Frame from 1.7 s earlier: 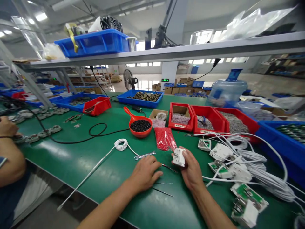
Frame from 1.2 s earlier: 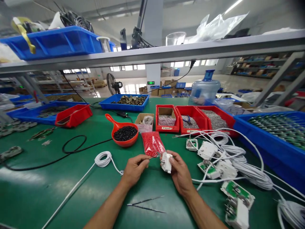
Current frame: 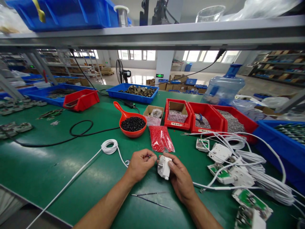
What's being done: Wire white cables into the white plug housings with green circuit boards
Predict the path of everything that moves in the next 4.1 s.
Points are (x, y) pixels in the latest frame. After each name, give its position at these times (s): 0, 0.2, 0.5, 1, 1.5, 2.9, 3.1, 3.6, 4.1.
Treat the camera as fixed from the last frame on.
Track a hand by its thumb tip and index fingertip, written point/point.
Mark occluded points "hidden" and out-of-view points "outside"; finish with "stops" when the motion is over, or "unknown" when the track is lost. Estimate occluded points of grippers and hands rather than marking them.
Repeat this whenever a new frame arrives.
coiled white cable: (110, 147) (110, 147) (110, 147) (110, 147) (111, 147) (120, 147) (121, 146) (121, 147) (114, 147)
left hand: (156, 157)/(156, 159) (158, 158)/(157, 160) (159, 159)/(157, 161) (158, 160)/(158, 164) (151, 168)/(152, 171) (156, 168)/(154, 174) (156, 169)/(154, 174) (155, 168)/(154, 169) (155, 167)/(153, 170)
right hand: (169, 161)/(164, 155) (168, 161)/(163, 156) (167, 162)/(163, 157) (165, 164)/(161, 157) (164, 166)/(163, 157) (159, 174)/(161, 161) (160, 174)/(161, 162) (163, 170)/(166, 165) (160, 167)/(160, 166)

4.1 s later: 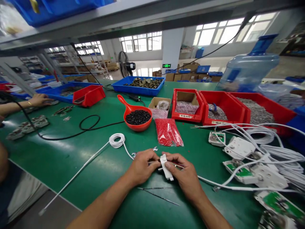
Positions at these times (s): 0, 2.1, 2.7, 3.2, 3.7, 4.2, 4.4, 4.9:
white plug housing with green circuit board: (166, 167) hidden (175, 171) (184, 169) (186, 168) (184, 171) (182, 176) (184, 163)
coiled white cable: (117, 141) (89, 140) (133, 165) stops
small silver wrench: (144, 152) (144, 152) (149, 150) (158, 146) (164, 156) (163, 158) (160, 157) (167, 156)
left hand: (161, 162)/(159, 165) (157, 163)/(158, 163) (144, 158)/(143, 156) (161, 154)/(162, 155) (172, 162)/(167, 164) (170, 163)/(165, 166) (166, 161)/(163, 163) (168, 171)/(171, 170)

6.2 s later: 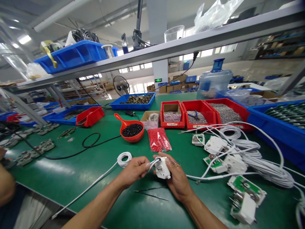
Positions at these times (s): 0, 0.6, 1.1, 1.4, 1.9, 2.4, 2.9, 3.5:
white plug housing with green circuit board: (162, 167) (162, 161) (164, 165) (162, 168) (162, 170) (162, 167) (162, 170) outside
coiled white cable: (124, 159) (124, 159) (124, 159) (124, 159) (124, 159) (124, 159) (117, 163) hidden
small silver wrench: (152, 163) (153, 161) (156, 164) (154, 166) (153, 167) (151, 169) (141, 175) hidden
left hand: (152, 163)/(148, 171) (148, 161)/(148, 164) (154, 171)/(159, 162) (150, 173)/(155, 163) (149, 173)/(154, 164) (146, 170)/(150, 168) (123, 165)/(123, 154) outside/(26, 197)
right hand: (167, 158)/(160, 154) (160, 164)/(156, 158) (165, 158)/(162, 153) (164, 158)/(160, 153) (164, 158)/(160, 155) (162, 164)/(163, 153) (165, 164)/(162, 153) unknown

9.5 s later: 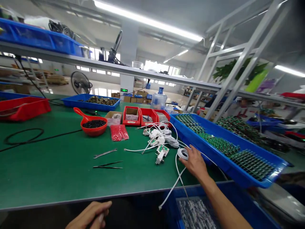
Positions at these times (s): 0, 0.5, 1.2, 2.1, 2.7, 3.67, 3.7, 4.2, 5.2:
coiled white cable: (183, 153) (187, 134) (130, 139) (50, 160) (51, 161) (53, 155) (53, 155) (58, 151) (60, 150)
small black grommet: hidden hidden hidden hidden hidden (101, 118) (103, 120) (107, 139) (109, 141)
right hand: (182, 158)/(183, 150) (186, 140)/(185, 134) (168, 137)/(165, 138) (107, 165)/(104, 161) (110, 136)/(108, 131) (103, 119)/(102, 118) (104, 121)/(103, 121) (108, 139)/(106, 138) (108, 141)/(110, 141)

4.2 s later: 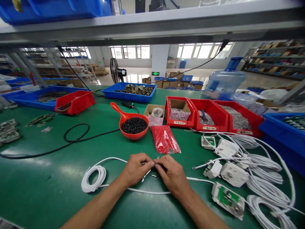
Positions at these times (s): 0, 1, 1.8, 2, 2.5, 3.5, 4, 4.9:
coiled white cable: (93, 179) (96, 177) (96, 177) (98, 178) (100, 177) (101, 175) (97, 178) (95, 177)
left hand: (153, 162)/(153, 167) (154, 162)/(154, 167) (151, 168)/(156, 162) (149, 166)/(152, 160) (152, 164)/(151, 168) (153, 166)/(155, 165) (151, 163)/(155, 163) (151, 164)/(155, 164)
right hand: (157, 164)/(153, 161) (157, 166)/(157, 162) (155, 168)/(152, 167) (158, 164)/(155, 164) (156, 166)/(155, 165) (155, 166)/(156, 166) (171, 151)/(170, 150) (163, 166)/(159, 163)

